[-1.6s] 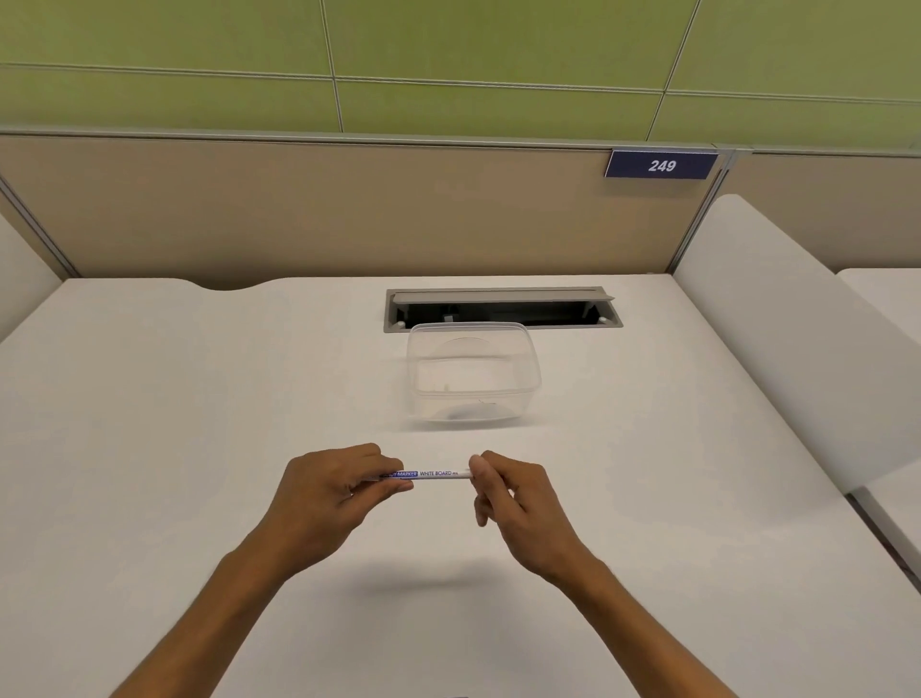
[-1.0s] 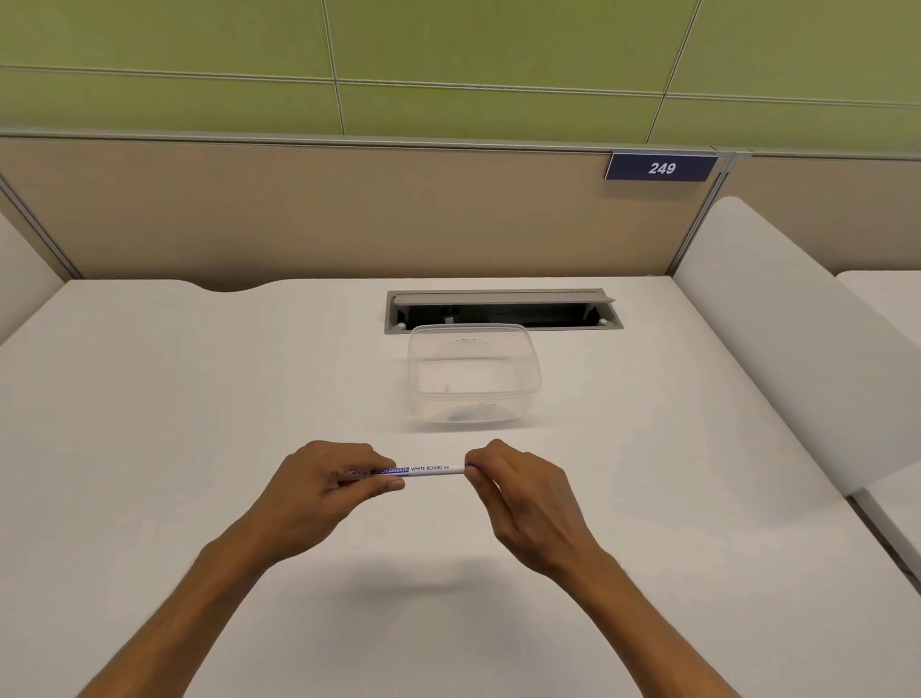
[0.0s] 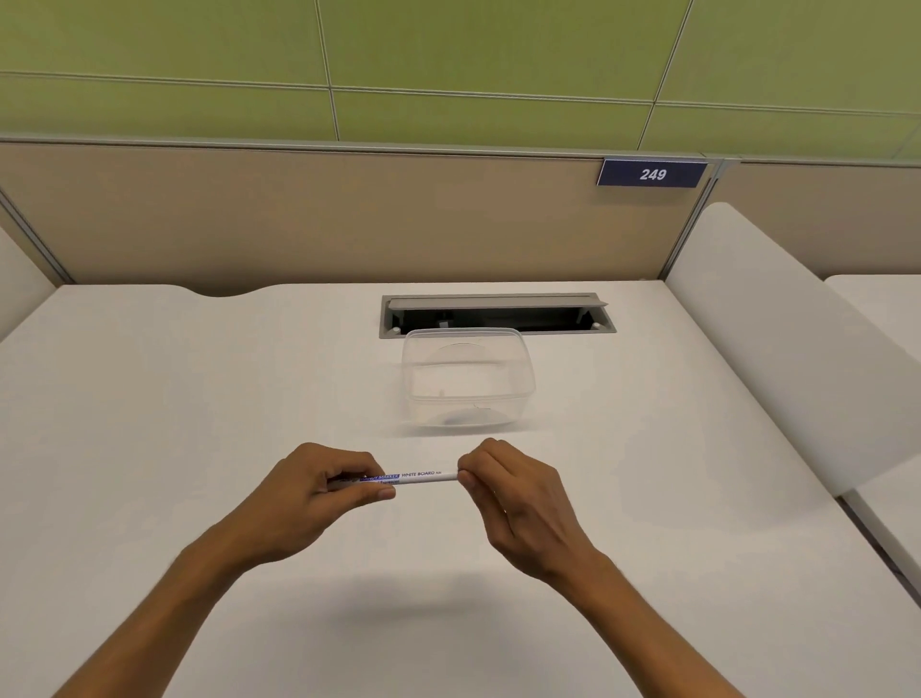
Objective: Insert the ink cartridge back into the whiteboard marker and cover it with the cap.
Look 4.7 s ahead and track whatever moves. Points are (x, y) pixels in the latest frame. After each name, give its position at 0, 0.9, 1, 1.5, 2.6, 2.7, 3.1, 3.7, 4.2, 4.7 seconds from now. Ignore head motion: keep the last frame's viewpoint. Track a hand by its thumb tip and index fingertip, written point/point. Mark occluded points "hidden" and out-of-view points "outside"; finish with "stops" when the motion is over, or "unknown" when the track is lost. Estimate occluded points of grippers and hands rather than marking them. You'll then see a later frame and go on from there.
white whiteboard marker with blue cap: (396, 478) (397, 464) (398, 461) (397, 451) (398, 451) (397, 453) (400, 438) stops
left hand: (389, 488)/(375, 503) (389, 471)/(386, 479) (390, 469)/(386, 478) (388, 458)/(383, 465) (390, 458)/(387, 465) (390, 463)/(389, 469) (389, 447)/(377, 450) (396, 461)/(374, 477) (399, 455)/(357, 469) (397, 451)/(358, 471)
right hand: (467, 463)/(465, 472) (472, 455)/(470, 465) (474, 453)/(474, 468) (473, 438)/(475, 480) (475, 442)/(477, 461) (472, 442)/(476, 461) (476, 425)/(487, 472) (476, 439)/(479, 460) (474, 431)/(486, 475) (479, 433)/(481, 456)

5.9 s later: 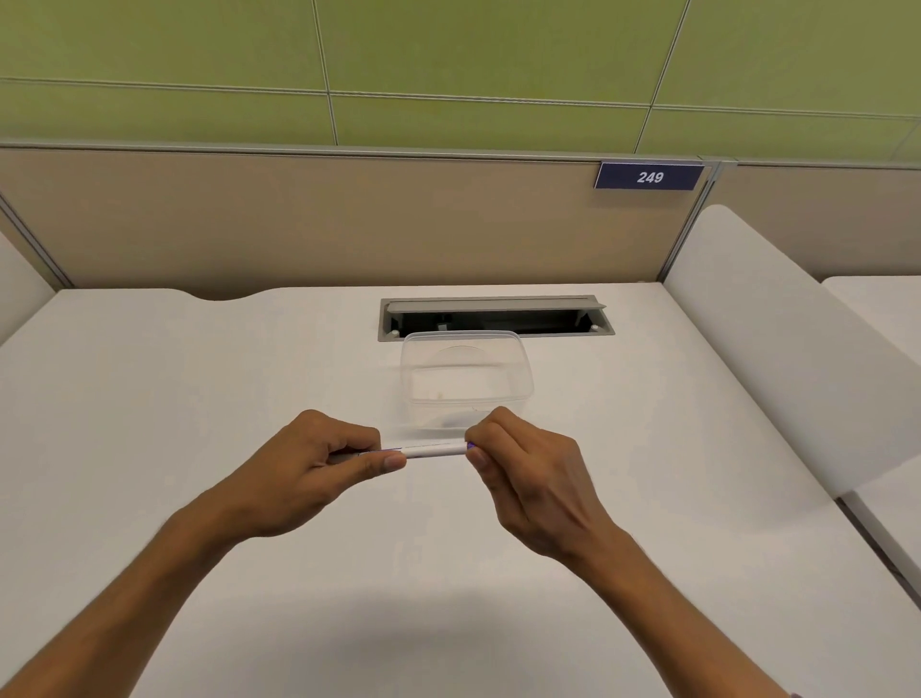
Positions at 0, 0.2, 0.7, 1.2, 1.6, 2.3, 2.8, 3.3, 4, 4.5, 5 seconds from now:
white whiteboard marker with blue cap: (399, 452) (401, 453) (402, 436) (405, 429) (410, 435) (421, 434) (452, 452) (474, 458) (478, 465) (473, 471) (464, 440)
left hand: (399, 458)/(339, 483) (401, 458)/(338, 481) (398, 442)/(364, 462) (401, 429)/(349, 439) (404, 433)/(356, 439) (421, 439)/(366, 454) (461, 462)/(416, 469) (451, 453)/(447, 453) (468, 445)/(472, 452) (459, 439)/(471, 455) (428, 433)/(430, 439)
right hand: (478, 433)/(475, 444) (483, 432)/(484, 449) (485, 422)/(493, 463) (481, 422)/(502, 467) (484, 432)/(504, 474) (497, 424)/(512, 475) (499, 460)/(500, 462) (503, 470)/(496, 454) (486, 480)/(489, 483) (475, 482)/(482, 480) (528, 441)/(528, 467)

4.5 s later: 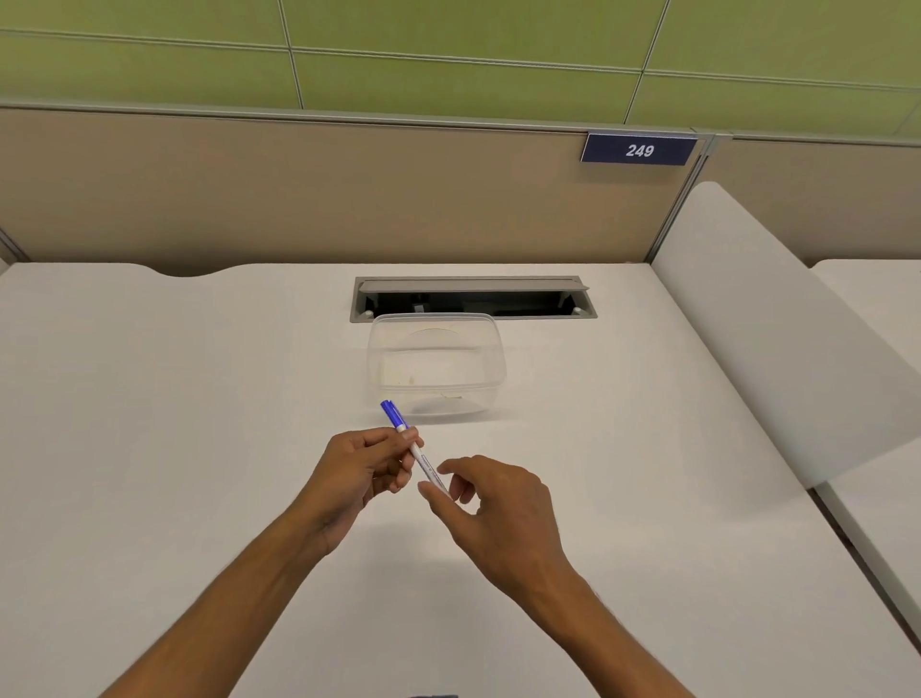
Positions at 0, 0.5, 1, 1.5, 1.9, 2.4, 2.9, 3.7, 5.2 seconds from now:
white whiteboard marker with blue cap: (426, 466) (413, 435) (409, 464) (408, 460) (402, 457) (395, 458) (405, 457) (425, 468) (473, 440)
left hand: (413, 432)/(426, 449) (376, 427)/(378, 434) (392, 466)/(396, 484) (392, 467)/(390, 480) (376, 464)/(376, 482) (375, 468)/(379, 477) (387, 457)/(389, 453) (405, 438)/(418, 450) (441, 479)/(437, 477)
right hand: (425, 479)/(435, 476) (479, 438)/(481, 464) (490, 443)/(493, 468) (482, 446)/(513, 476) (490, 441)/(501, 476) (476, 433)/(483, 488) (463, 465)/(463, 452) (434, 485)/(442, 486) (490, 415)/(484, 406)

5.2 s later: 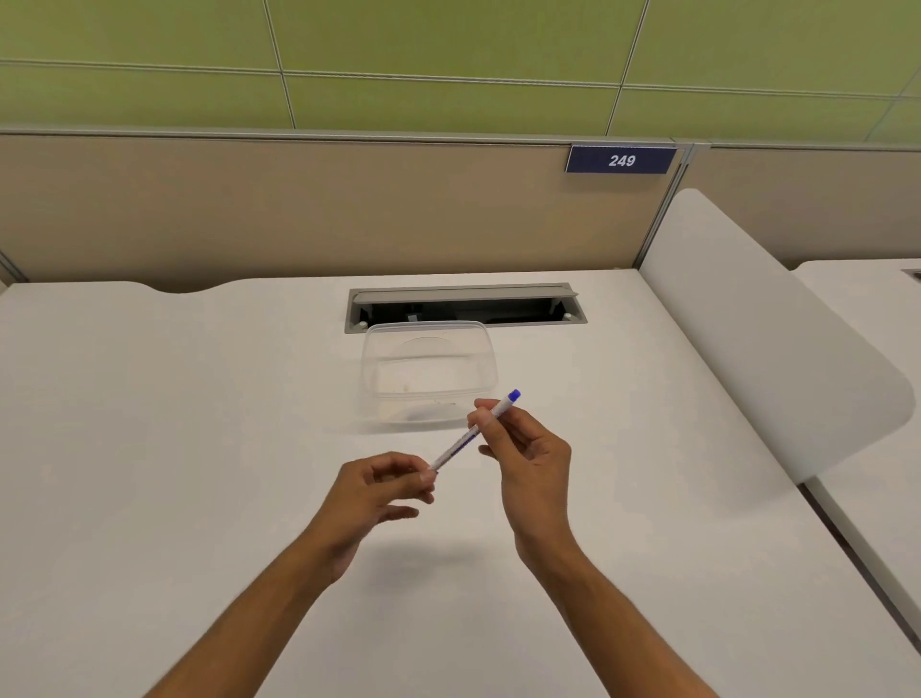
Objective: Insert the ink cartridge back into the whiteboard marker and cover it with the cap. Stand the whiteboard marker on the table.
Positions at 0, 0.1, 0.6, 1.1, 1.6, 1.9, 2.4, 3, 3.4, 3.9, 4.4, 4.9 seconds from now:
white whiteboard marker with blue cap: (463, 440) (467, 441) (489, 446) (471, 459) (469, 464) (467, 461) (468, 456) (462, 462) (467, 456) (464, 462) (465, 466) (484, 489)
left hand: (433, 480)/(430, 478) (436, 489)/(431, 488) (361, 522)/(342, 485) (358, 525)/(341, 483) stops
right hand: (479, 415)/(473, 406) (481, 413)/(469, 407) (495, 406)/(483, 436) (477, 418)/(491, 445) (468, 438)/(474, 459) (469, 422)/(473, 459) (467, 420)/(473, 454) (458, 429)/(464, 463) (466, 428)/(473, 453) (460, 432)/(467, 462) (463, 439)/(468, 467) (498, 431)/(478, 449)

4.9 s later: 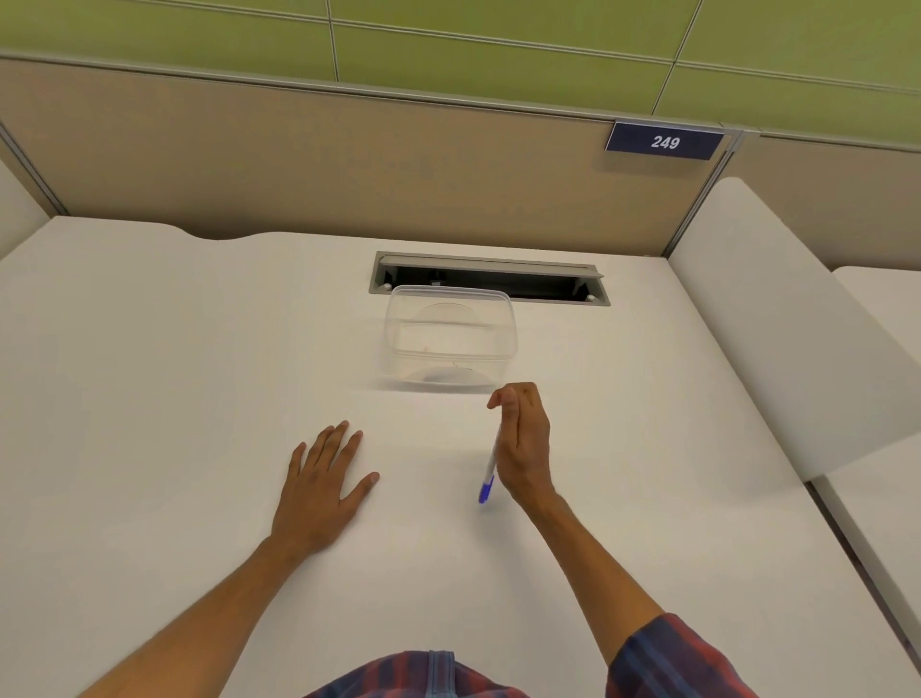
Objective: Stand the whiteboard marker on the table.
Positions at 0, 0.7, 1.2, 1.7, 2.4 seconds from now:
white whiteboard marker with blue cap: (497, 448) (479, 445) (455, 477) (443, 478) (440, 470)
right hand: (515, 394)/(494, 410) (493, 450)/(491, 448) (459, 501)/(466, 505) (434, 486)/(452, 492) (437, 461)/(447, 478)

